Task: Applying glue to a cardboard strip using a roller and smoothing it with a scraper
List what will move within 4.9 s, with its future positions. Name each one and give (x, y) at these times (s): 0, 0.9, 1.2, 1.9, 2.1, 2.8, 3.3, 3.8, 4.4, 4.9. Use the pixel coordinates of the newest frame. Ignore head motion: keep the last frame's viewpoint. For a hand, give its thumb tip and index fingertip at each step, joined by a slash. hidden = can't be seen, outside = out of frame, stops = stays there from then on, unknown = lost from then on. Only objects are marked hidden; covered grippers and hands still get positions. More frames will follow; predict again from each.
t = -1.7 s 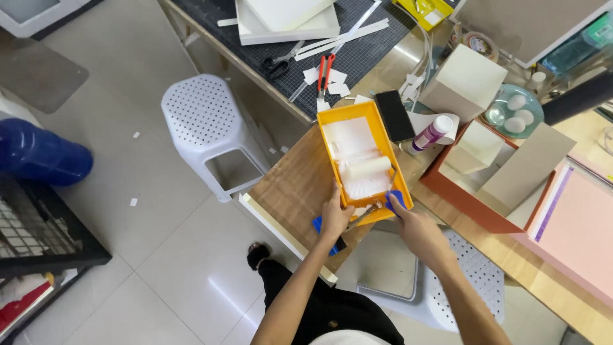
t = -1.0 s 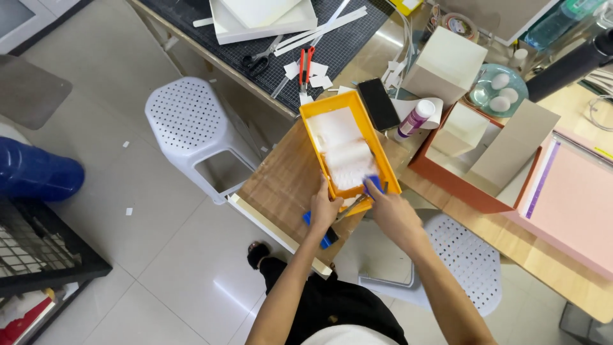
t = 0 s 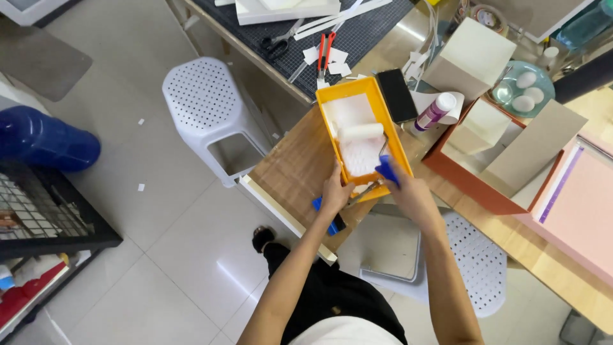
paint roller with blue handle: (386, 166) (433, 219) (405, 228) (307, 191) (309, 172) (304, 220) (335, 249) (279, 200) (286, 206) (361, 274)
left hand: (355, 185)/(340, 159) (348, 162)/(339, 145) (308, 212)/(267, 197) (291, 226)/(280, 219) (288, 223)/(282, 219) stops
right hand: (384, 183)/(386, 159) (436, 243)/(426, 231) (406, 260)/(395, 238) (315, 213)/(312, 192) (317, 193)/(315, 172) (308, 240)/(308, 223) (344, 270)/(334, 242) (287, 217)/(273, 198) (293, 221)/(280, 202) (371, 298)/(357, 270)

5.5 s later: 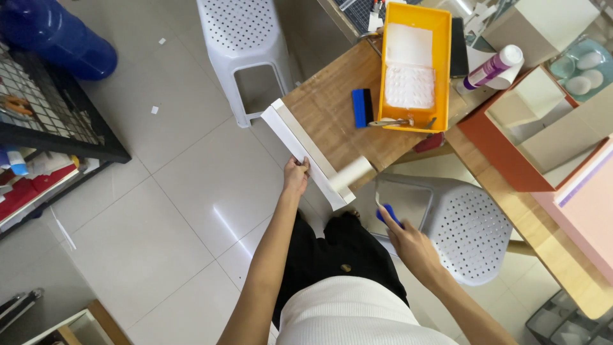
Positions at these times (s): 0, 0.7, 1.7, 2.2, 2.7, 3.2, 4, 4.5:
paint roller with blue handle: (385, 213) (386, 216) (318, 125) (400, 219) (395, 220) (365, 180) (394, 216) (337, 114)
white paper-covered cardboard piece: (307, 154) (307, 155) (310, 158) (306, 155) (308, 154) (310, 157) (306, 153) (287, 160)
left hand: (309, 159)/(304, 151) (307, 155)/(300, 150) (310, 155)/(304, 150) (310, 163)/(304, 151) (309, 159)/(305, 150) (311, 156)/(303, 150) (308, 154)/(302, 147) (279, 153)/(273, 147)
right hand: (388, 233)/(382, 207) (390, 236)/(382, 214) (326, 145)/(312, 123) (406, 241)/(397, 213) (400, 241)/(395, 216) (375, 198)/(362, 175) (405, 238)/(388, 214) (328, 138)/(329, 117)

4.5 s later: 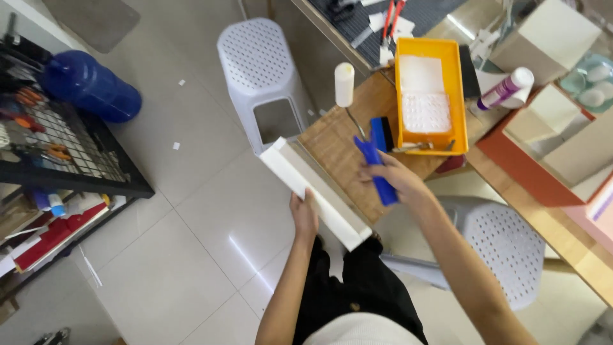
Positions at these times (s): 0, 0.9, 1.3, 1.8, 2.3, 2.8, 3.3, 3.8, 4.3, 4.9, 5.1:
paint roller with blue handle: (367, 149) (389, 203) (399, 216) (383, 208) (380, 199) (369, 178) (338, 158) (388, 214) (401, 228) (420, 247) (436, 260)
white paper-covered cardboard piece: (316, 193) (328, 179) (329, 183) (331, 187) (335, 185) (338, 186) (338, 189) (336, 188) stops
left hand: (309, 187)/(302, 181) (311, 165)/(319, 167) (329, 185)/(322, 181) (336, 188)/(333, 186) (339, 188)/(336, 185) (342, 190)/(339, 186) (340, 191)/(337, 187) (341, 198)/(334, 187) stops
right hand: (360, 172)/(359, 152) (364, 226)/(374, 205) (384, 234)/(392, 217) (392, 229)/(381, 206) (385, 217)/(372, 196) (370, 191)/(358, 174) (340, 174)/(330, 158) (393, 234)/(380, 209) (408, 249)/(399, 227) (429, 270)/(421, 246) (446, 283)/(436, 258)

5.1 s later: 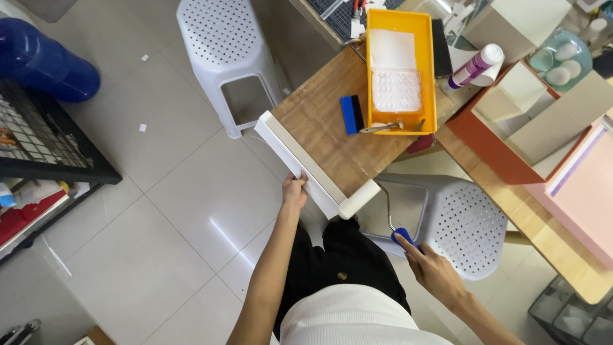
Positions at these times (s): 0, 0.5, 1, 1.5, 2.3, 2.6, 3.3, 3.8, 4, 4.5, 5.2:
paint roller with blue handle: (400, 236) (304, 131) (374, 204) (412, 125) (402, 115) stops
white paper-covered cardboard piece: (302, 165) (306, 168) (302, 165) (300, 165) (298, 148) (291, 136) (308, 148) (304, 146) stops
blue and black scraper: (351, 114) (351, 114) (351, 114) (351, 114) (340, 107) (323, 108) (322, 187) (288, 145) (322, 184) (306, 164) (336, 195)
left hand: (307, 175)/(301, 165) (308, 169)/(305, 166) (307, 170)/(303, 165) (303, 166)/(296, 164) (314, 167)/(313, 164) (303, 155)/(300, 148) (312, 152)/(312, 146) (307, 150)/(306, 138) stops
right hand: (407, 258)/(398, 235) (308, 149)/(294, 130) (384, 226)/(367, 203) (407, 137)/(416, 113) (338, 124)/(349, 105) (324, 126)/(333, 98) (323, 183)/(330, 200) (289, 145)/(295, 147) (321, 179)/(329, 198) (305, 164)/(311, 173) (335, 190)/(344, 209)

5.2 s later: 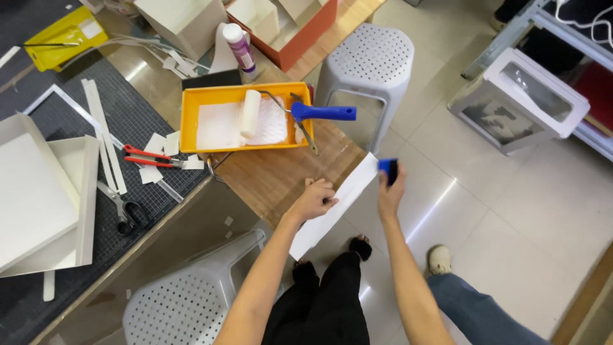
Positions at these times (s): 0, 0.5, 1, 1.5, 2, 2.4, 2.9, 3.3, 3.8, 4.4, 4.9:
blue and black scraper: (387, 171) (341, 215) (357, 196) (319, 230) (365, 179) (361, 195) (313, 238) (293, 251) (288, 247) (346, 194) (326, 213)
left hand: (338, 202)/(327, 205) (335, 203)/(326, 202) (331, 195)/(329, 180) (204, 283)/(209, 270) (303, 247)/(287, 239) (296, 245)/(288, 236) (280, 243)/(286, 236) (267, 245)/(286, 234) (268, 243)/(301, 233) (272, 243)/(280, 236) (308, 239)/(285, 233)
right hand: (381, 171)/(399, 161) (342, 215)/(348, 202) (363, 198)/(363, 183) (320, 231)/(323, 214) (368, 180)/(375, 163) (364, 197)/(368, 181) (318, 241)/(315, 226) (299, 256)/(297, 239) (311, 234)/(314, 216) (350, 197)/(352, 178) (333, 216)/(329, 203)

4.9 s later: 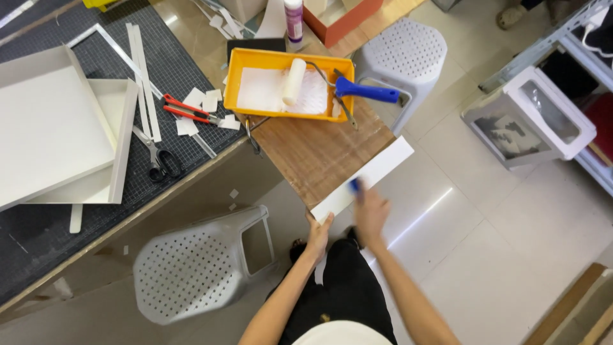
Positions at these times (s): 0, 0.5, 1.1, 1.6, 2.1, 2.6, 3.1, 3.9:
blue and black scraper: (356, 188) (360, 171) (305, 221) (324, 217) (339, 206) (349, 192) (381, 171) (358, 195)
left hand: (335, 210)/(311, 203) (335, 210)/(313, 205) (335, 208)/(318, 196) (337, 221)/(318, 208) (333, 220)/(316, 210) (332, 219)/(314, 212) (335, 219)/(322, 211) (407, 172)/(420, 143)
right hand: (359, 193)/(358, 180) (363, 170)/(352, 164) (307, 215)/(299, 215) (356, 204)/(350, 191) (343, 216)/(343, 197) (354, 201)/(350, 185) (387, 184)/(379, 172) (352, 195)/(361, 181)

